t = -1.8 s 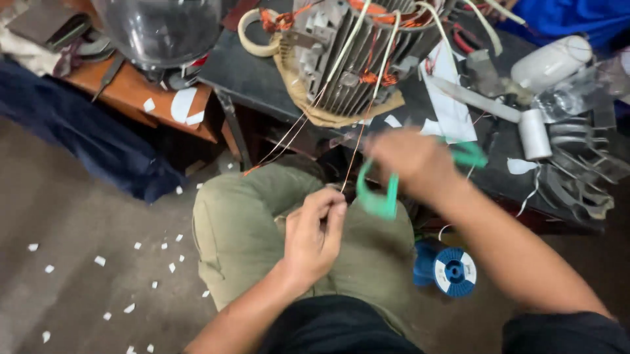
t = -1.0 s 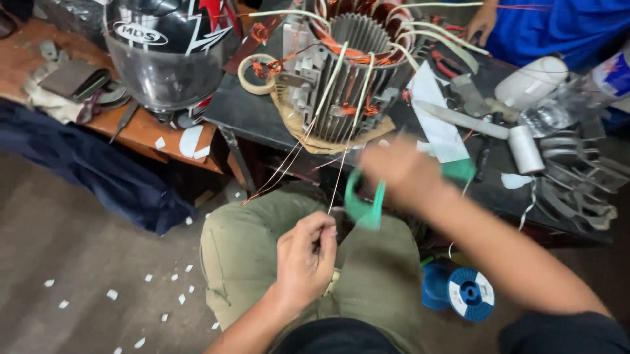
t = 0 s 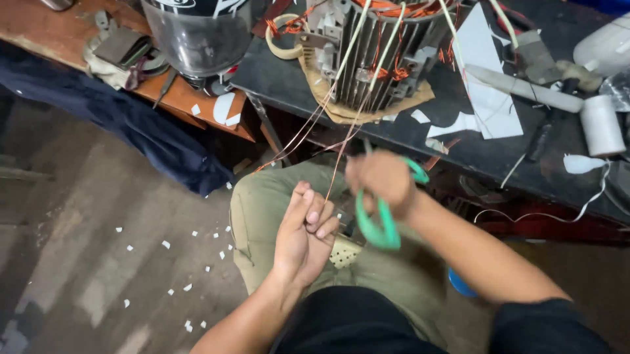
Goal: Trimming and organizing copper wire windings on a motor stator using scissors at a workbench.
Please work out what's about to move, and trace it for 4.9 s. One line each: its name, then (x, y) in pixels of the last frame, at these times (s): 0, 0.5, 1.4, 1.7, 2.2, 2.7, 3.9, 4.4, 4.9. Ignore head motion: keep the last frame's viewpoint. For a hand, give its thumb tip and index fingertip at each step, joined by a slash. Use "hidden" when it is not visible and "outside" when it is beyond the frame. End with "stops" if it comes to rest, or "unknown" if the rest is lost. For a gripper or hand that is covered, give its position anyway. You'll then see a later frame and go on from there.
green-handled scissors: (384, 197) (400, 148) (406, 158) (406, 154) (399, 216) (414, 157) (408, 188) (438, 129) (422, 179)
copper wire lead with cream sleeve: (343, 149) (344, 146) (342, 156) (345, 158) (344, 157) (374, 127) (360, 145) stops
left hand: (311, 197)/(306, 195) (308, 196)/(301, 193) (329, 216)/(323, 217) (334, 216)/(329, 215) (325, 222)/(323, 223) (279, 163)/(259, 121) (343, 220)/(341, 228) (350, 220)/(339, 226) (354, 221)/(342, 227)
right hand: (353, 192)/(352, 181) (361, 149)/(368, 144) (378, 147)/(378, 141) (371, 146)/(375, 140) (362, 197)/(363, 199) (379, 147)/(370, 139) (366, 163)/(383, 171) (398, 129)/(404, 132) (375, 158)/(391, 166)

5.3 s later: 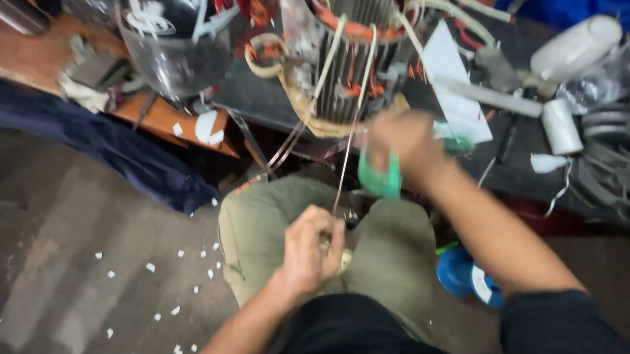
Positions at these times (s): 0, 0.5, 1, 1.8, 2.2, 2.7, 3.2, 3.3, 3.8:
green-handled scissors: (399, 155) (384, 223) (388, 156) (378, 204) (363, 206) (377, 161) (394, 175) (399, 181) (418, 150)
copper wire lead with cream sleeve: (348, 152) (344, 160) (342, 162) (336, 150) (331, 154) (323, 151) (365, 133) (355, 142) (353, 153)
left hand: (343, 229)/(332, 235) (339, 226)/(328, 239) (334, 227)/(322, 240) (323, 228)/(309, 240) (316, 227)/(303, 252) (301, 216)/(304, 205) (304, 195)/(272, 170) (345, 220)/(340, 201) (351, 229)/(343, 241)
right hand: (368, 145)/(369, 145) (352, 207)/(358, 203) (355, 143)/(361, 152) (359, 188)/(359, 189) (344, 199)/(341, 189) (344, 162)/(336, 153) (362, 166)/(359, 159) (369, 165)/(368, 157) (368, 145)/(383, 156)

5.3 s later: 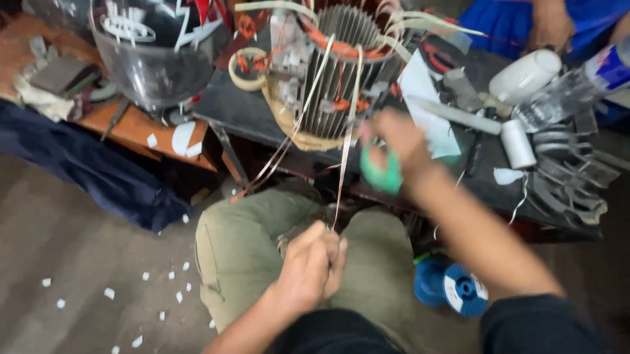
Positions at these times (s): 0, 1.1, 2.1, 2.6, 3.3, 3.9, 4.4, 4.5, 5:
green-handled scissors: (386, 159) (374, 207) (373, 174) (371, 249) (363, 257) (375, 194) (400, 211) (402, 226) (422, 195)
copper wire lead with cream sleeve: (344, 167) (316, 168) (316, 167) (305, 154) (312, 182) (306, 145) (361, 167) (354, 171) (345, 173)
left hand: (345, 246)/(330, 263) (290, 236)/(279, 251) (286, 237)/(281, 257) (281, 240)/(271, 250) (290, 260)/(273, 269) (240, 190)/(237, 162) (369, 239)/(379, 225) (362, 244)/(371, 228) (351, 247)/(349, 252)
right hand: (362, 149)/(366, 156) (351, 182)/(353, 192) (355, 162)/(358, 176) (345, 227)/(354, 234) (338, 261)/(327, 250) (347, 179)/(344, 166) (377, 184)/(382, 170) (363, 202)/(374, 198) (375, 179)/(385, 183)

